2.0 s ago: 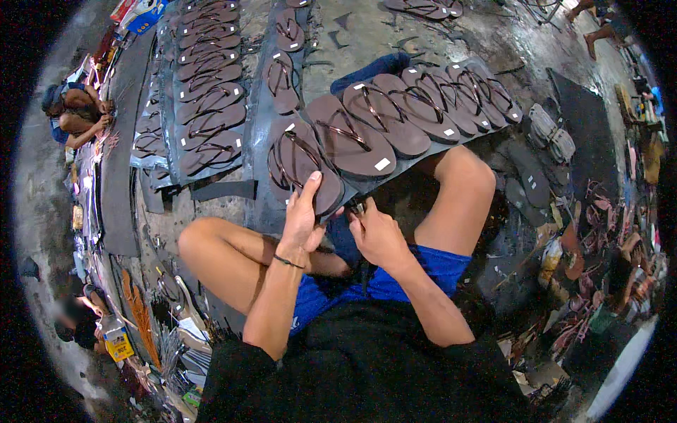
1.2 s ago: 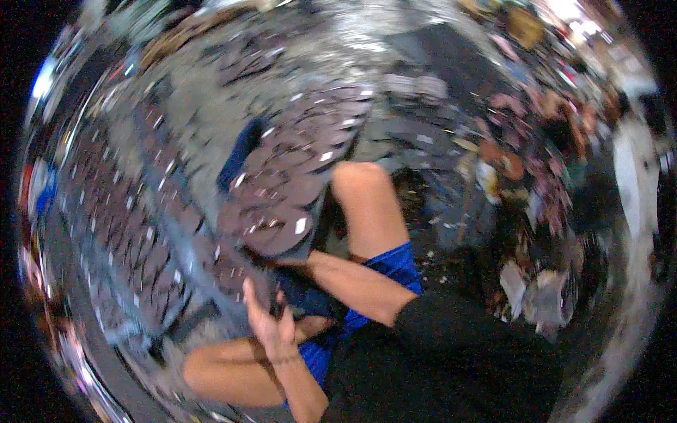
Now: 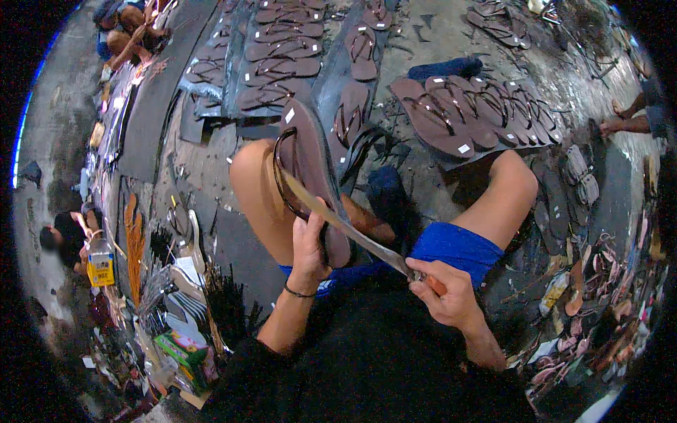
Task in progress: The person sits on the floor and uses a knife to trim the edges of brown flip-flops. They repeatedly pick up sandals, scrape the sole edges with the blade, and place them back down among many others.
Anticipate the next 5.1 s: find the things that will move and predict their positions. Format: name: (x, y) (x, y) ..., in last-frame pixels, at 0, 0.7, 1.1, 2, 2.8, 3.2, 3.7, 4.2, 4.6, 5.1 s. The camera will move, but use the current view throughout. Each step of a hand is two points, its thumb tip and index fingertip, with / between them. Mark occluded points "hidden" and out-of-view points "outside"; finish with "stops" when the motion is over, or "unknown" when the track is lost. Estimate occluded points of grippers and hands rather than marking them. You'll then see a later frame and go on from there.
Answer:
long knife with orange handle: (360, 237) (330, 136) (371, 186) (344, 197) (449, 140) (413, 210) (373, 209) (347, 121) (359, 244) (360, 230)
brown flip-flop: (312, 182) (320, 193) (336, 232) (328, 240) (324, 119) (347, 147) (362, 207) (353, 259) (302, 266) (323, 268)
left hand: (312, 199)/(331, 205) (326, 215)/(343, 219) (315, 186)/(311, 170) (313, 204)/(305, 179) (353, 137)/(351, 129) (363, 151)/(374, 146) (365, 249)/(361, 226) (336, 234)/(337, 211) (284, 200)/(299, 186) (332, 233)/(341, 217)
right hand: (414, 282)/(412, 257) (367, 177)/(370, 149) (371, 193)/(371, 170) (410, 233)/(411, 210) (467, 214)/(471, 196) (438, 267)/(447, 251) (413, 262)/(418, 249) (367, 208)/(371, 188) (409, 285)/(413, 264) (448, 271)/(450, 242)

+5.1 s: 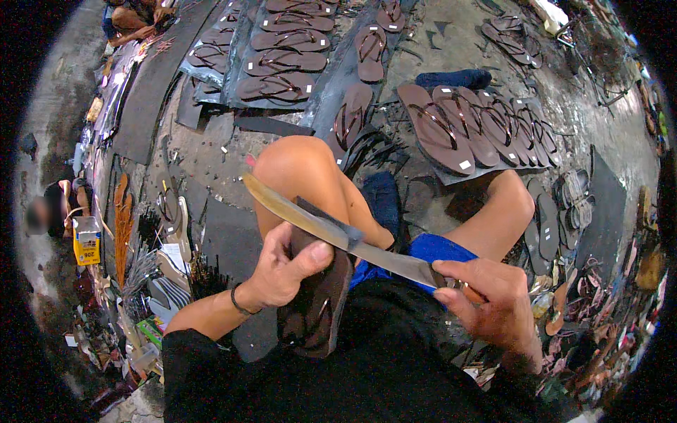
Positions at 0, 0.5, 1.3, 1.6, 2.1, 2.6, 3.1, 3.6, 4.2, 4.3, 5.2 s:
long knife with orange handle: (354, 245) (367, 232) (375, 243) (355, 250) (405, 164) (492, 184) (424, 160) (401, 173) (391, 95) (401, 94) (333, 273)
brown flip-flop: (315, 286) (314, 297) (339, 204) (337, 219) (371, 173) (547, 48) hidden hidden hidden hidden hidden
brown flip-flop: (437, 130) (437, 130) (437, 130) (437, 130) (437, 130) (419, 115) (391, 111) (382, 128) (344, 147) (341, 134) (293, 271)
left hand: (326, 247)/(336, 229) (377, 268)/(374, 232) (330, 202)/(349, 196) (320, 228)/(339, 226) (341, 191)/(351, 186) (434, 140)/(437, 143) (392, 127)/(396, 130) (383, 149)/(387, 149) (358, 211)/(351, 185) (353, 222)/(342, 189) (249, 187)/(268, 185)
right hand: (437, 295)/(443, 267) (409, 245)/(385, 203) (412, 299)/(424, 283) (398, 304)/(405, 287) (399, 218)/(391, 220) (463, 223)/(473, 205) (419, 220)/(428, 218) (404, 184)/(407, 179) (385, 126)/(387, 131) (391, 129)/(391, 133) (385, 318)/(386, 299)

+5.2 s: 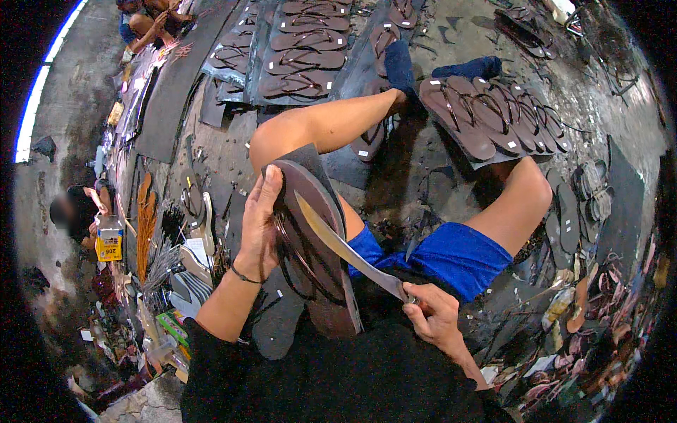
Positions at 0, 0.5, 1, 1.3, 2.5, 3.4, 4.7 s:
long knife with orange handle: (354, 257) (358, 248) (355, 201) (353, 178) (435, 219) (371, 201) (366, 210)
brown flip-flop: (314, 252) (316, 244) (352, 238) (370, 237) (395, 151) (363, 188) (328, 240)
left hand: (274, 168)/(291, 169) (276, 164)/(298, 163) (329, 193)/(321, 169) (366, 208)/(358, 187) (372, 162)/(381, 151) (332, 214)/(353, 214) (301, 162)/(318, 153)
right hand: (405, 303)/(407, 284) (403, 296)/(407, 278) (425, 254)/(428, 230) (425, 214)/(429, 206) (454, 281)/(465, 267) (412, 254)/(415, 235) (415, 271)/(422, 247)

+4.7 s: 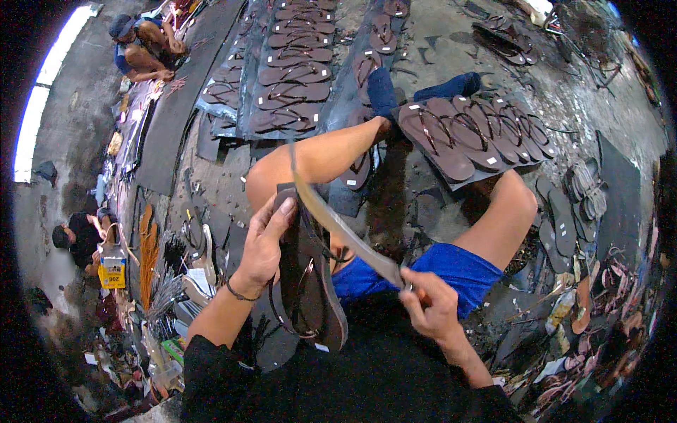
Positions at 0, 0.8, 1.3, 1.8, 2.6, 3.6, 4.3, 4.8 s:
long knife with orange handle: (351, 240) (321, 227) (383, 201) (375, 250) (501, 112) (429, 175) hidden hidden
brown flip-flop: (308, 273) (337, 301) (314, 211) (320, 210) (425, 76) (550, 84) stops
brown flip-flop: (436, 142) (436, 142) (436, 142) (436, 142) hidden (405, 132) (410, 140) (405, 137)
left hand: (285, 201)/(301, 192) (372, 266)/(376, 246) (324, 216)/(352, 202) (334, 226)/(354, 223) (380, 151)/(391, 149) (405, 138)/(413, 149) (411, 147)/(422, 153) (407, 143)/(417, 149)
right hand: (402, 293)/(407, 271) (394, 248)/(377, 219) (411, 255)/(409, 217) (419, 309)/(427, 291) (474, 131)/(462, 148) (428, 210)/(436, 207) (409, 192)/(416, 182) (406, 166)/(415, 162)

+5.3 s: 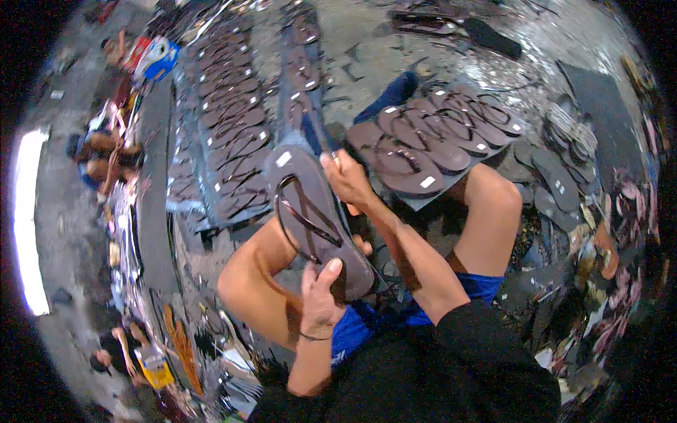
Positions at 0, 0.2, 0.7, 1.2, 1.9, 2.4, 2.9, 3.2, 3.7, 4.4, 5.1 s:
long knife with orange handle: (322, 143) (386, 76) (340, 186) (338, 317) (311, 211) (346, 324) (312, 315) (270, 320) (313, 231) (336, 298) (402, 219)
brown flip-flop: (317, 220) (328, 249) (300, 286) (295, 307) (340, 339) (285, 372) (296, 366) (265, 393) (297, 308) (325, 326) (292, 356)
left hand: (338, 258)/(344, 237) (354, 277)/(347, 257) (316, 272)/(326, 268) (304, 311)/(326, 307) (354, 344)/(334, 313) (257, 304)/(265, 298) (307, 324)/(304, 310) (305, 328)/(299, 303) (290, 296)/(307, 264) (338, 332)/(340, 310) (239, 283)/(261, 279)
right hand: (324, 159)/(333, 165) (375, 118)/(344, 131) (378, 267)/(373, 238) (403, 345)/(394, 327) (347, 289)/(356, 272) (404, 357)/(398, 341) (375, 339)/(375, 315) (342, 326)/(310, 300) (395, 316)/(390, 275) (393, 331)/(384, 315) (440, 277)/(442, 257)

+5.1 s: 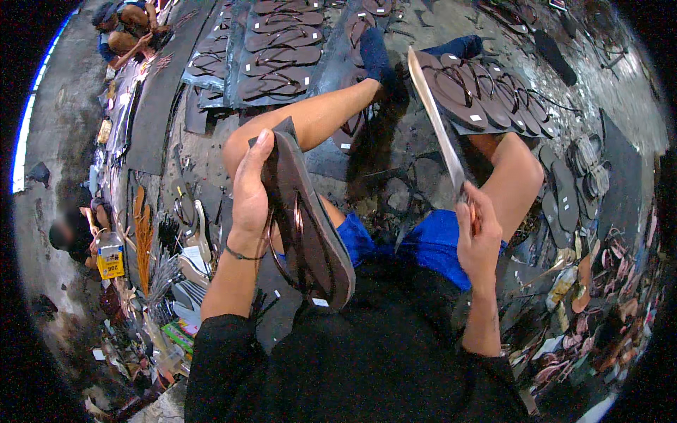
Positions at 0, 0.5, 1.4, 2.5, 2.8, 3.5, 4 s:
long knife with orange handle: (442, 137) (349, 284) (352, 218) (352, 135) (352, 105) (350, 204) (459, 99)
brown flip-flop: (304, 222) (318, 247) (296, 241) (343, 160) (326, 156) (311, 175) (382, 90)
left hand: (259, 134)/(284, 139) (264, 153)/(299, 171) (273, 171)/(292, 161) (329, 195)/(296, 156) (321, 161)/(362, 151) (310, 190)/(330, 187) (345, 134)/(365, 131)
right hand: (461, 207)/(467, 188) (418, 323)/(418, 299) (404, 271)/(407, 248) (427, 181)/(406, 138) (423, 217)/(421, 169) (401, 263)/(404, 241) (435, 137)/(428, 142)

